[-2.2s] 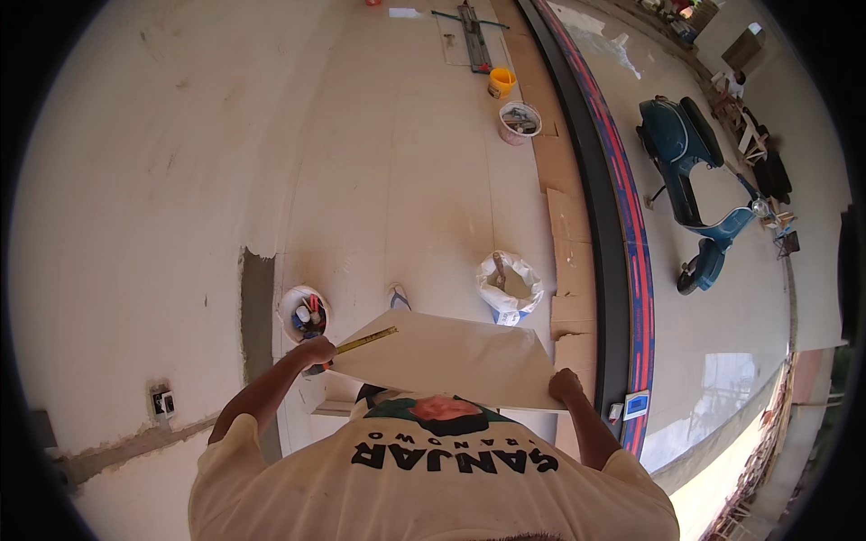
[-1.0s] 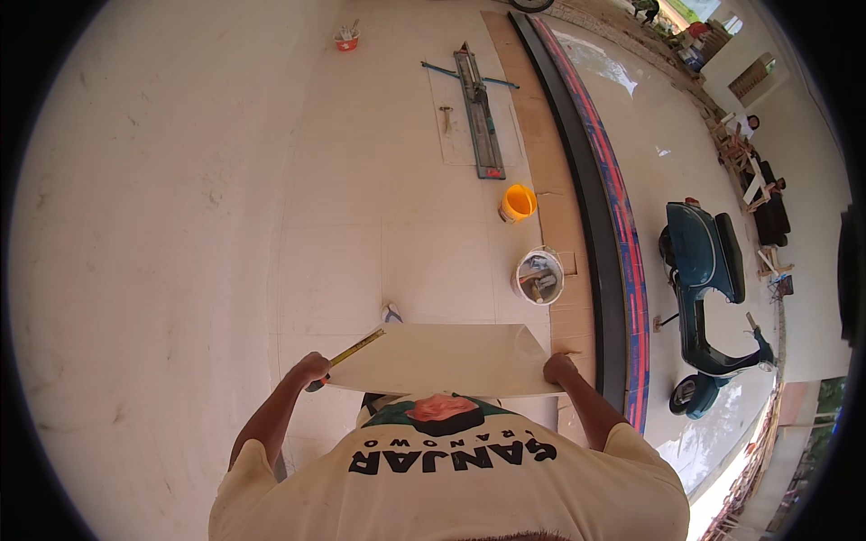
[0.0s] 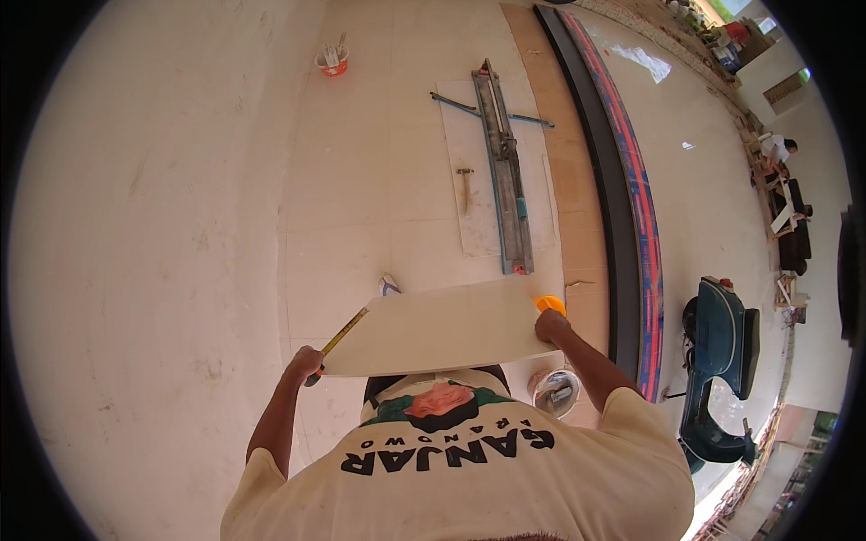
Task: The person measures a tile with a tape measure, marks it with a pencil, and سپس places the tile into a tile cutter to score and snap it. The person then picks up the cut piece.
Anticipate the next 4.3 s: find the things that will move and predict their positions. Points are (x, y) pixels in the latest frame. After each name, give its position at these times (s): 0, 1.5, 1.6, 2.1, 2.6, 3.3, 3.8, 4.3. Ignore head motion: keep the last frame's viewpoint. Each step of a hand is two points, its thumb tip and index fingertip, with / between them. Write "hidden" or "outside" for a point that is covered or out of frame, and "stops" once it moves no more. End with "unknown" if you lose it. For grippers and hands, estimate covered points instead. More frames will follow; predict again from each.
large cream square tile: (436, 329) (430, 124) (429, 125) (431, 128) (426, 146) (430, 187) stops
orange and black tape measure: (314, 377) (345, 150) (345, 147) (346, 142) (351, 170) (359, 234) stops
left hand: (318, 356)/(319, 364) (350, 140)/(348, 145) (350, 137)/(348, 143) (352, 133)/(349, 137) (352, 159)/(352, 164) (356, 224)/(358, 227) stops
right hand: (543, 330)/(544, 328) (492, 127)/(496, 131) (490, 130)/(495, 134) (493, 136)/(502, 141) (497, 155)/(503, 161) (492, 210)/(491, 213) (488, 212)/(484, 211) (485, 211)/(482, 209)

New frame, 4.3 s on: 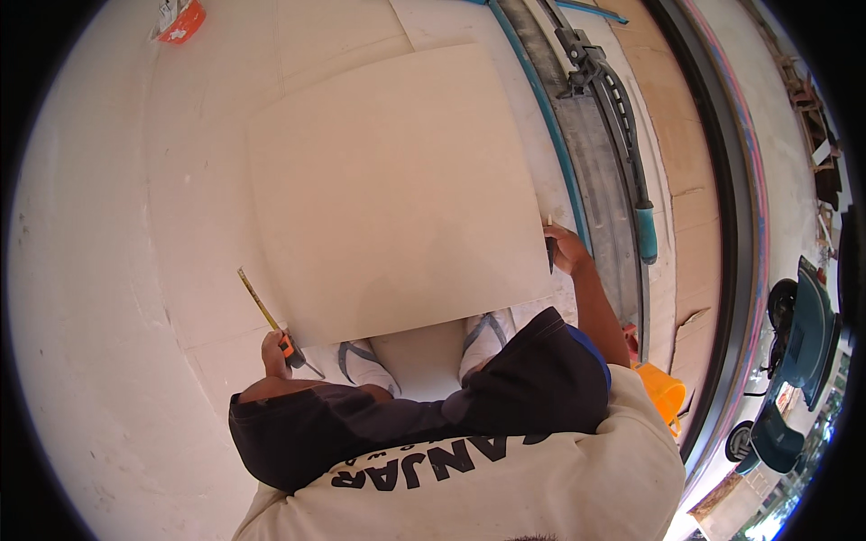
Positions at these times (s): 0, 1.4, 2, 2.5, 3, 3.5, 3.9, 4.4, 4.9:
large cream square tile: (396, 193) (428, 184) (445, 186) (446, 190) (442, 190) (436, 207) (437, 202) (410, 193) (398, 194)
orange and black tape measure: (291, 352) (503, 208) (504, 203) (505, 205) (500, 204) (494, 205) (499, 208) (277, 265) (291, 319)
black pencil with white end: (551, 252) (544, 250) (539, 237) (536, 228) (561, 353) (553, 341) (544, 296) (547, 297) (551, 295)
wooden-handled hammer: hidden hidden hidden (549, 203) (566, 315) (579, 362) (578, 337) stops
left hand: (277, 331)/(284, 335) (533, 199)/(524, 197) (537, 195)/(525, 195) (538, 197)/(525, 194) (532, 196)/(522, 195) (527, 196)/(518, 195) (528, 189)/(519, 190) (284, 236)/(284, 244) (282, 296)/(286, 302)
right hand: (542, 231)/(532, 222) (534, 232)/(529, 227) (516, 210)/(517, 206) (528, 232)/(536, 226) (553, 354)/(565, 347) (545, 339)/(551, 335) (534, 290)/(533, 299) (537, 290)/(534, 299) (543, 288)/(538, 298)

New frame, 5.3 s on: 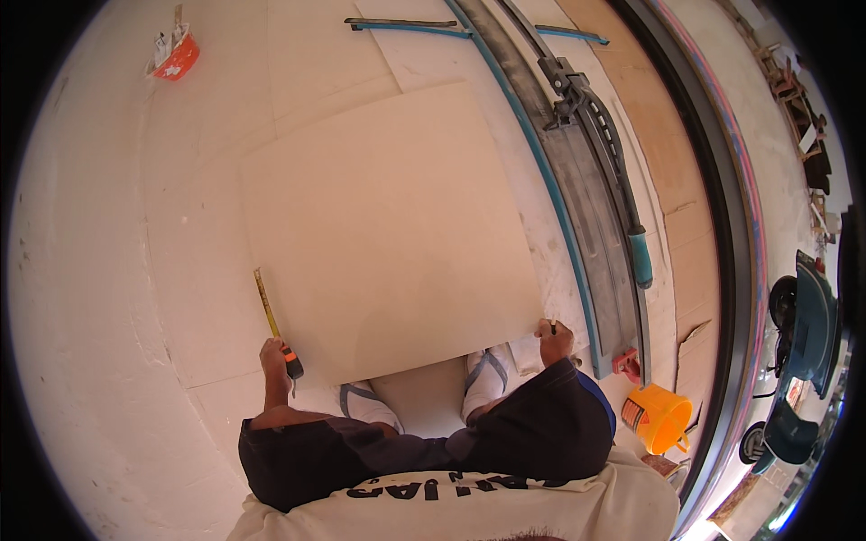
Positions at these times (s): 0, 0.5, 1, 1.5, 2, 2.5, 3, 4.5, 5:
large cream square tile: (392, 233) (400, 233) (401, 208) (404, 212) (409, 209) (412, 202) (402, 205) stops
orange and black tape measure: (291, 362) (302, 370) (295, 341) (308, 335) (294, 341) (299, 334) (353, 267) (379, 110) (373, 86)
black pencil with white end: (553, 327) (568, 313) (564, 291) (561, 292) (564, 289) (568, 281) (397, 232) (400, 74) (400, 66)
left hand: (280, 340)/(281, 345) (289, 344)/(293, 350) (284, 315)/(287, 322) (292, 312)/(295, 319) (274, 316)/(281, 320) (285, 304)/(292, 313) (336, 230)/(348, 237) (259, 150)/(249, 147) (263, 141)/(259, 139)
right hand: (543, 322)/(540, 331) (559, 308)/(554, 318) (554, 286)/(551, 296) (552, 285)/(552, 287) (553, 285)/(556, 286) (559, 279)/(562, 280) (380, 242)/(387, 241) (364, 97)/(365, 95) (364, 83)/(360, 77)

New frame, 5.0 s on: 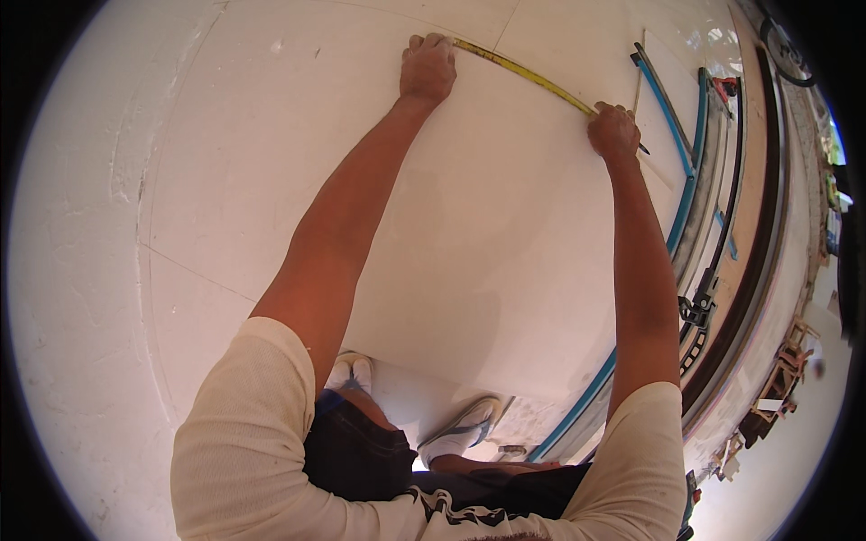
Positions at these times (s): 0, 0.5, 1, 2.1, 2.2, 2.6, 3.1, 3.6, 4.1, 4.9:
orange and black tape measure: (608, 135) (608, 135) (602, 131) (602, 131) (602, 131) (602, 131) (602, 131) (602, 131) (597, 130) (484, 367)
black pencil with white end: (641, 147) (631, 156) (523, 79) (518, 67) (517, 68) (515, 69) (516, 69) (536, 70) (580, 117) (484, 353)
left hand: (456, 52)/(450, 42) (456, 46)/(451, 40) (457, 43)/(452, 41) (459, 43)/(456, 36) (460, 43)/(457, 36) (460, 42)/(456, 34) (461, 42)/(457, 35) (460, 42)/(457, 36) (455, 41)/(452, 35) (344, 301)/(342, 297)
right hand: (601, 118)/(599, 104) (594, 108)/(601, 102) (573, 62)/(530, 65) (495, 60)/(495, 57) (494, 60)/(495, 57) (491, 63)/(493, 58) (492, 63)/(494, 60) (513, 60)/(514, 57) (578, 118)/(578, 107) (487, 356)/(481, 352)

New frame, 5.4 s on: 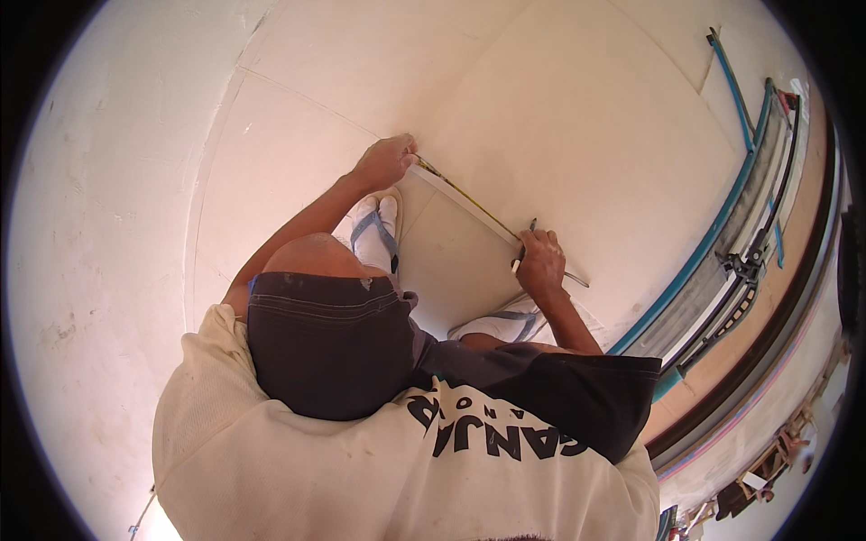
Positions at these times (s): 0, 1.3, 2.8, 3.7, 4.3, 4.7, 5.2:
black pencil with white end: (525, 245) (517, 238) (448, 203) (436, 202) (447, 202) stops
right hand: (525, 251)/(523, 237) (508, 236)/(507, 222) (439, 199)/(437, 187) (430, 199)/(430, 187) (439, 197)/(437, 185) stops

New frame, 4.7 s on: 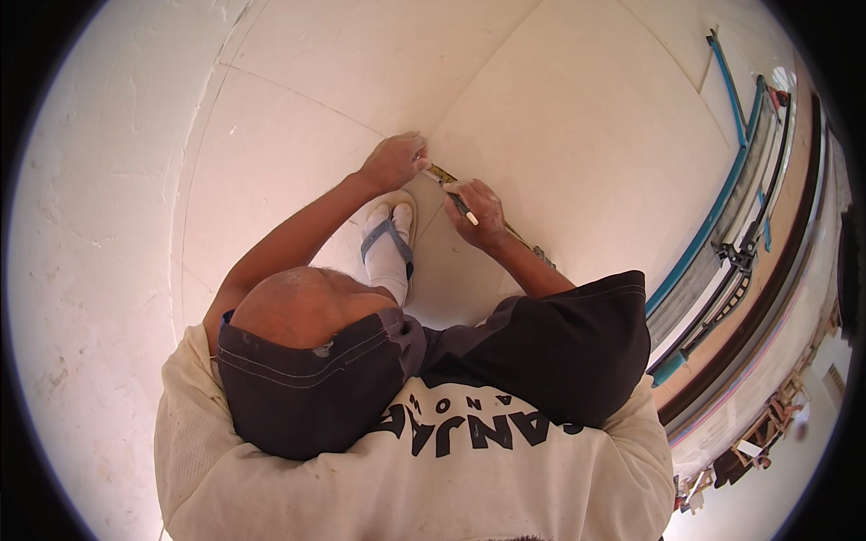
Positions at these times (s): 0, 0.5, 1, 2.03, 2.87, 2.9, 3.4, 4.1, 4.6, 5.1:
orange and black tape measure: (540, 254) (540, 254) (540, 254) (534, 254) (547, 263) (548, 262) (585, 263) (582, 351) (583, 344) hidden
black pencil with white end: (461, 207) (460, 206) (462, 206) (523, 230) (570, 248) (571, 249) (601, 262) (616, 293) (624, 311) (640, 284)
left hand: (427, 161)/(419, 156) (428, 161)/(421, 155) (428, 162)/(421, 156) (440, 160)/(433, 153) (432, 172)/(435, 131) (431, 172)/(435, 130) (421, 171)/(431, 131) (430, 137)/(422, 125) (436, 136)/(423, 127) (445, 124)/(421, 125)
right hand: (452, 201)/(450, 189) (451, 201)/(451, 188) (452, 200)/(452, 188) (504, 241)/(521, 214) (565, 237)/(572, 226) (567, 237)/(574, 226) (598, 252)/(612, 245) (595, 357)/(600, 358) (622, 308)/(639, 306) (640, 280)/(643, 281)

